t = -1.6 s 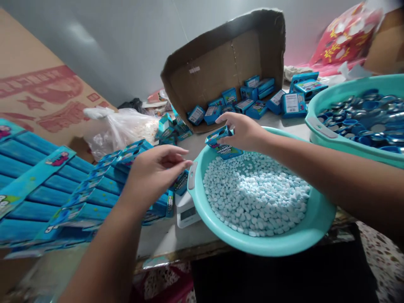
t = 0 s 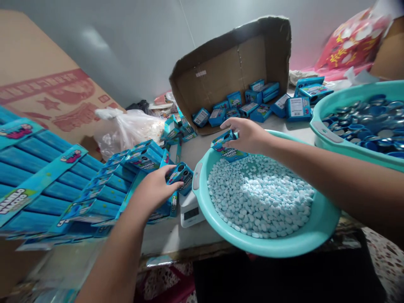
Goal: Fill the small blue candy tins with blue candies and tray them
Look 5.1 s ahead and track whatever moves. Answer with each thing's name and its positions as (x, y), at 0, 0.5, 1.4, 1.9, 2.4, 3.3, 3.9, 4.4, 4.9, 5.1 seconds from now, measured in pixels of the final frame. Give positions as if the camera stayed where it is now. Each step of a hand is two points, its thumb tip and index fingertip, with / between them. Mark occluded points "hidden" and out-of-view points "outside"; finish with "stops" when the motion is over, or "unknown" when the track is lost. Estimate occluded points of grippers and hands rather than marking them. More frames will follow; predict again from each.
small blue candy tin: (181, 177) (189, 164) (179, 183) stops
left hand: (182, 179)/(176, 164) (191, 176)/(199, 163) (177, 188)/(175, 174) (156, 185)/(160, 178) (159, 175)/(167, 167) (227, 207)/(231, 215) (207, 182)/(213, 181) (180, 168)/(183, 165) (181, 173)/(183, 167) (178, 170)/(181, 164)

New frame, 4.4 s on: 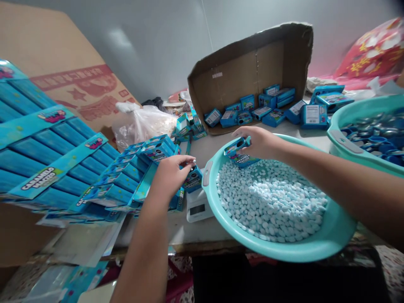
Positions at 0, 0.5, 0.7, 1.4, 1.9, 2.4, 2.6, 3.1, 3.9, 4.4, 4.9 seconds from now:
small blue candy tin: (193, 178) (193, 178) (193, 178) (193, 178) (193, 178) (193, 178) (193, 178) (193, 178) (193, 178) (194, 170) (165, 161)
left hand: (192, 164)/(195, 161) (193, 168)/(195, 163) (190, 165)/(193, 160) (262, 226)/(262, 229) (264, 221)/(265, 227) (237, 205)/(243, 205) (216, 190)/(221, 190) (193, 167)/(193, 167) (141, 188)/(136, 180) (202, 166)/(190, 156) (167, 148)/(167, 148)

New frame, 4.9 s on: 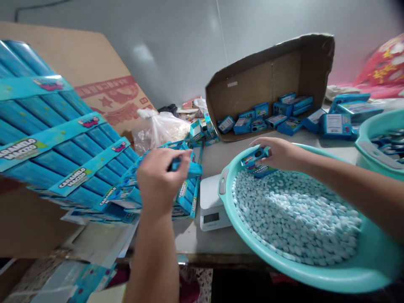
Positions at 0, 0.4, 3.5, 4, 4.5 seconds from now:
small blue candy tin: (186, 167) (179, 155) (174, 166) stops
small blue candy tin: (258, 162) (257, 158) (202, 178) stops
small blue candy tin: hidden hidden (260, 149) (258, 150) (263, 160)
right hand: (258, 161)/(251, 148) (257, 156)/(253, 145) (259, 141)/(266, 144) (261, 139)/(265, 143) (263, 140)/(261, 150)

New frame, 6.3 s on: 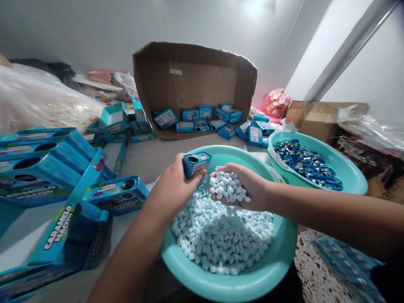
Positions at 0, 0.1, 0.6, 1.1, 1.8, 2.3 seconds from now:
small blue candy tin: (196, 164) (202, 171) (208, 187) (205, 185) stops
handful of pale blue candies: (228, 187) (232, 177) (223, 161) (219, 161) (212, 169) (211, 173)
left hand: (205, 170)/(193, 164) (208, 178)/(198, 173) (214, 199)/(210, 190) (213, 198)/(214, 181) (212, 196)/(214, 174) (213, 198)/(215, 170)
right hand: (217, 168)/(211, 177) (227, 159)/(221, 163) (224, 135)/(218, 139) (219, 136)/(214, 140) (212, 141)/(206, 147) (208, 128)/(204, 147)

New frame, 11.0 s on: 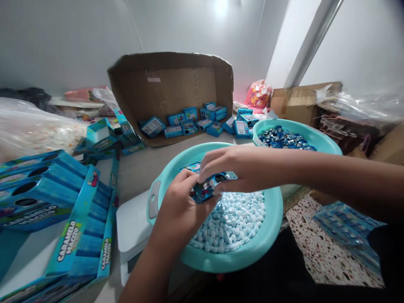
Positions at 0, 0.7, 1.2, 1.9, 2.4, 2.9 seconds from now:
small blue candy tin: (206, 188) (207, 184) (106, 199) (107, 213) stops
small blue candy tin: (189, 168) (189, 168) (194, 183) (197, 166) (194, 155) (184, 150)
left hand: (219, 192)/(213, 183) (219, 191)/(214, 177) (113, 201)/(103, 185) (192, 172)/(176, 144) (190, 170)/(187, 147) (182, 175)/(194, 165)
right hand: (217, 187)/(206, 187) (215, 181)/(209, 173) (204, 186)/(185, 168) (199, 172)/(191, 160) unknown

